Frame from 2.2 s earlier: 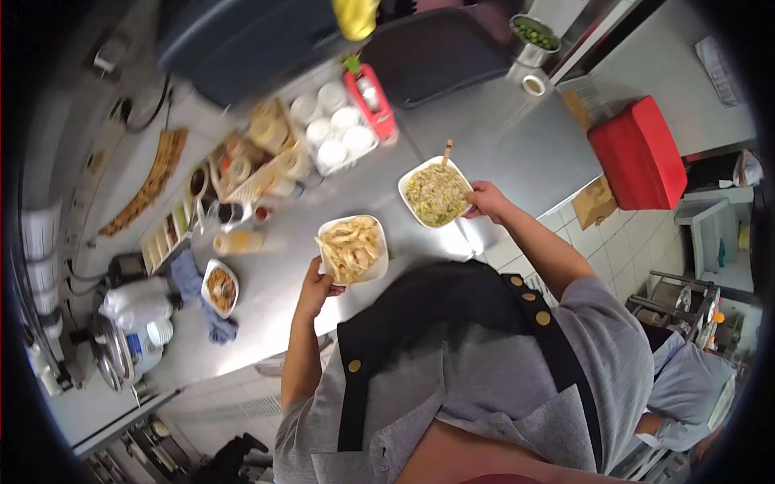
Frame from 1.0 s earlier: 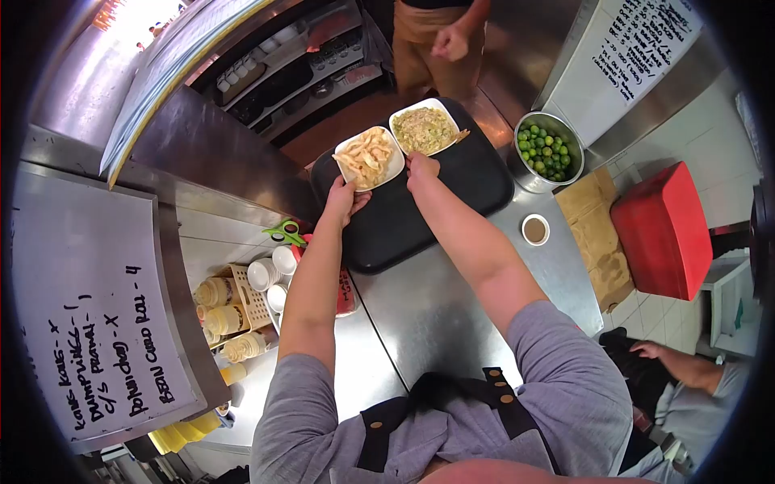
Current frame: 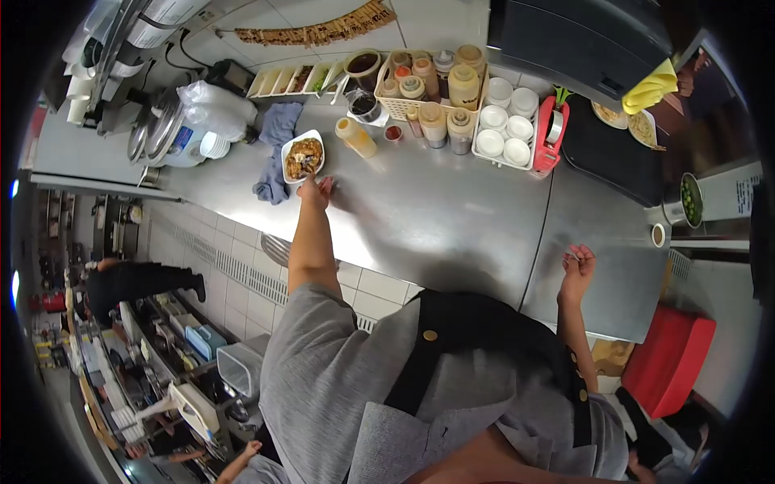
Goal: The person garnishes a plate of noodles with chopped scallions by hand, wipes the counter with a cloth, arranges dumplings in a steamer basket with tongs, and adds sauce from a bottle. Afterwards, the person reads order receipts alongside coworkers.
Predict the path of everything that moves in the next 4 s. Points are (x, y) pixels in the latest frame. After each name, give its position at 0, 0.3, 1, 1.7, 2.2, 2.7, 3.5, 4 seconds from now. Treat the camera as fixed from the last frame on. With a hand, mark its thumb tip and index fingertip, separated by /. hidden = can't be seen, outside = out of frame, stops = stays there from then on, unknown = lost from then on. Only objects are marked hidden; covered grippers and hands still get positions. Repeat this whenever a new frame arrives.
square white bowl of brown stew: (303, 157) (305, 160) (573, 202) (634, 168) (641, 164) stops
crumpled blue cloth: (271, 181) (271, 181) (271, 181) (271, 181) (271, 181) (271, 181) (280, 177) (315, 143)
left hand: (312, 172)/(310, 179) (311, 173)/(311, 172) (546, 213)/(548, 190) (624, 166)/(621, 157) (610, 217)/(608, 206) (379, 227)/(379, 228) (283, 154)/(281, 147) (300, 147)/(312, 139)
right hand: (572, 257)/(580, 246) (564, 260)/(574, 247) (609, 299)/(621, 291) (622, 335)/(632, 332) (626, 316)/(635, 310) (585, 259)/(590, 246) (462, 260)/(463, 243) (462, 272)/(464, 257)

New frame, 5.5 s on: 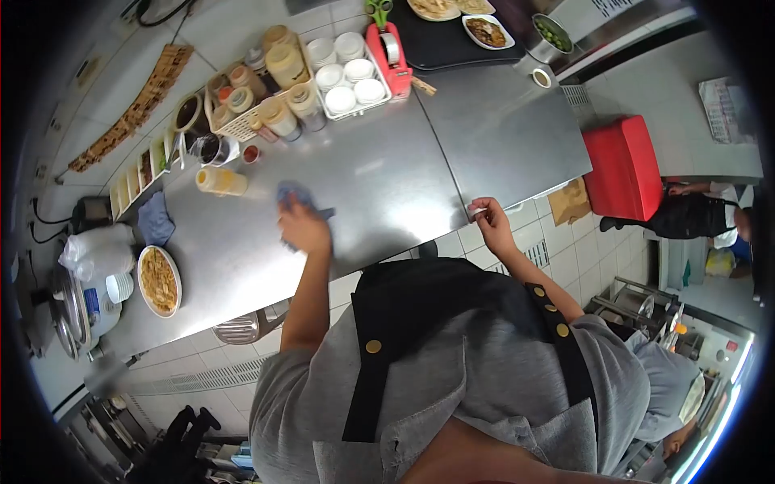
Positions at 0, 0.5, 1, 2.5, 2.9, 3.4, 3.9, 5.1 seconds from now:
round white plate of noodles: (159, 281) (159, 281) (159, 281) (155, 286) (166, 289) (270, 265) (347, 196) (330, 214)
crumpled blue cloth: (300, 208) (441, 196) (284, 248) (289, 243) (289, 243) (289, 243) (289, 243) (253, 274)
left hand: (304, 206)/(291, 193) (454, 215)/(463, 196) (281, 254)/(272, 228) (172, 286)/(179, 286) (183, 298)/(190, 306) (281, 301)/(272, 292) (327, 238)/(319, 227) (245, 275)/(241, 272)
right hand: (477, 217)/(472, 204) (490, 214)/(487, 205) (475, 195)/(469, 184) (426, 200)/(422, 188) (424, 191)/(418, 180) (365, 209)/(358, 201) (401, 168)/(392, 169) (373, 217)/(368, 191)

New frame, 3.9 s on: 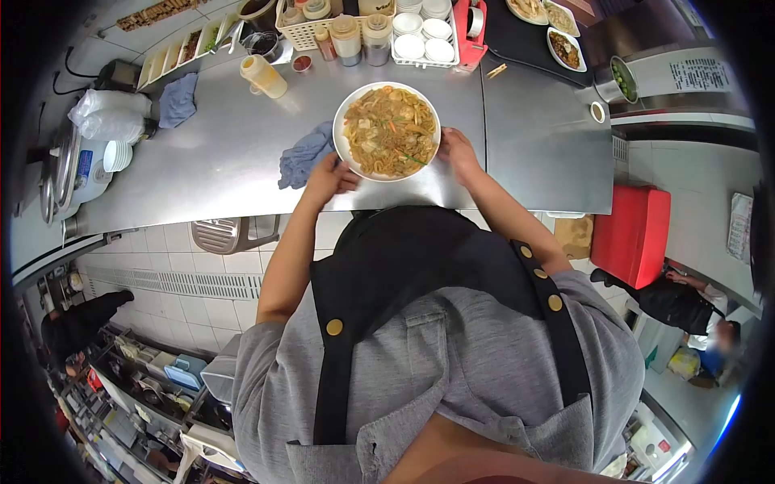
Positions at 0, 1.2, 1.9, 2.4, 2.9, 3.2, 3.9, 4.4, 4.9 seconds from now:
round white plate of noodles: (386, 131) (364, 141) (359, 136) (337, 145) (333, 144) (328, 140) (318, 127) (310, 121) (261, 147)
crumpled blue cloth: (304, 157) (260, 173) (246, 168) (246, 168) (246, 168) (246, 168) (246, 168) (290, 176) (195, 130)
left hand: (348, 165)/(344, 152) (250, 173)/(247, 170) (300, 106)/(300, 107) (301, 110)/(300, 108) (286, 167)/(280, 168) (291, 177)/(289, 180) (284, 171)/(280, 174) (298, 188)/(294, 176) (193, 116)/(194, 106)
right hand: (446, 128)/(435, 126) (401, 162)/(405, 137) (393, 90)/(388, 83) (343, 95)/(342, 96) (351, 96)/(349, 95) (372, 117)/(367, 107) (354, 150)/(362, 137) (349, 139)/(362, 119) (293, 159)/(305, 129)

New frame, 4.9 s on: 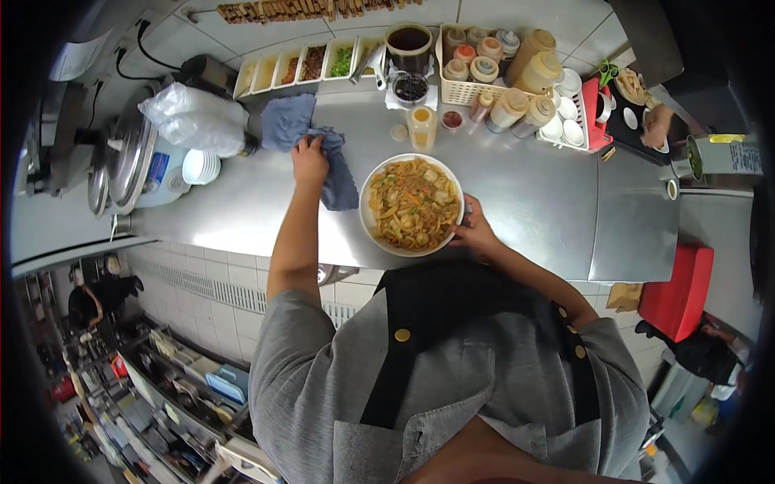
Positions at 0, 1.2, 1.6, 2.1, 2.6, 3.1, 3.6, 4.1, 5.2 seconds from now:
round white plate of noodles: (412, 204) (371, 183) stops
crumpled blue cloth: (334, 169) (315, 142) stops
pinch of chopped scallions: hidden hidden (359, 156) (366, 188) stops
left hand: (320, 148)/(323, 137) (332, 59)/(333, 56) (357, 161)/(356, 155) (352, 185)/(361, 180) (337, 140)/(342, 132) (306, 60)/(308, 55) (316, 74)/(320, 59) (316, 63)/(317, 56) (354, 181)/(361, 172)
right hand: (451, 226)/(460, 195) (541, 244)/(541, 240) (545, 245)/(545, 239) (551, 250)/(552, 243) (544, 239)/(544, 235) (535, 255)/(537, 251) (538, 252)/(540, 247) (539, 254)/(541, 249) (545, 242)/(546, 235)

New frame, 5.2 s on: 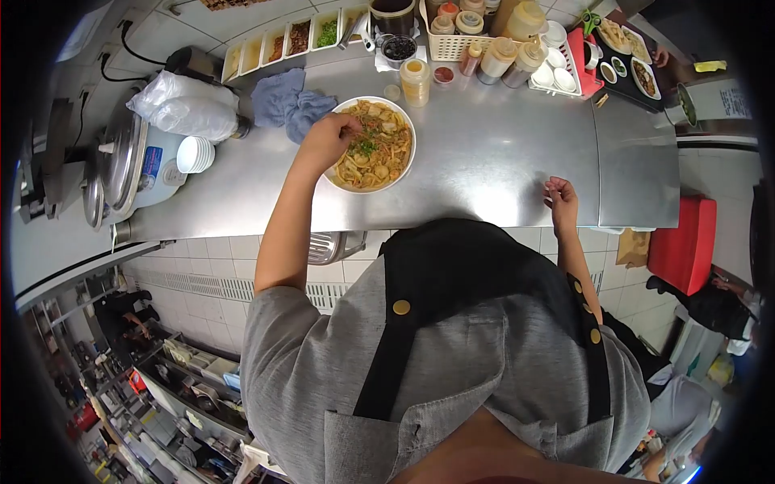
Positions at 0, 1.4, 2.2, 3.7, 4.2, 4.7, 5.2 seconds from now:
round white plate of noodles: (368, 144) (366, 143) (552, 162) (586, 159) stops
crumpled blue cloth: (308, 114) (313, 115) (400, 169) (396, 160) stops
wooden clothespin: hidden hidden hidden hidden outside outside (516, 88)
left hand: (349, 137)/(355, 128) (309, 123)/(310, 109) (392, 179)/(389, 165) outside outside (302, 16)/(307, 16) (600, 195)/(603, 195)
right hand: (551, 186)/(550, 179) (400, 161)/(408, 144) (580, 192)/(579, 176) (590, 264)/(593, 263) (593, 256)/(599, 257) (606, 260)/(608, 258) (611, 190)/(608, 184)

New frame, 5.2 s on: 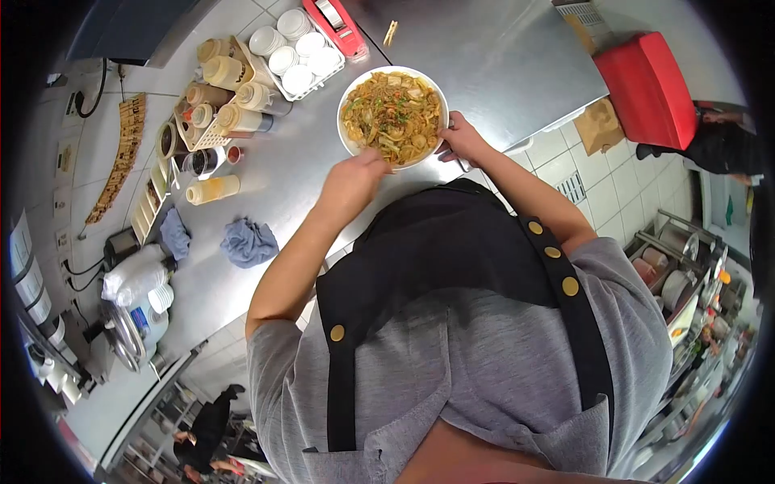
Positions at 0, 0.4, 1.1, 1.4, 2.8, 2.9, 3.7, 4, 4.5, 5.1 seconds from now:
round white plate of noodles: (392, 117) (404, 115) outside outside stops
crumpled blue cloth: (248, 242) (248, 242) (248, 242) (248, 242) (245, 246) (264, 220) (222, 331) (213, 303) (427, 223) (457, 136)
wooden clothespin: (390, 33) (390, 33) (389, 24) (354, 28) (294, 80) stops
wooden clothespin: (231, 161) (428, 151) hidden hidden hidden hidden hidden hidden hidden hidden
left hand: (378, 174)/(382, 170) (395, 123)/(402, 108) (381, 30)/(376, 21) (351, 37)/(338, 28) (255, 225)/(236, 226) (277, 214)/(266, 206) (216, 327)/(215, 329) (207, 271)/(201, 272) (432, 242)/(430, 211) (54, 273)/(46, 263)
right hand: (437, 130)/(443, 119) (453, 120)/(451, 104) (480, 1)/outside outside (476, 110)/(482, 91) (467, 115)/(470, 96) (409, 133)/(401, 121) (417, 185)/(409, 174) (426, 212)/(418, 211) (392, 190)/(380, 156)

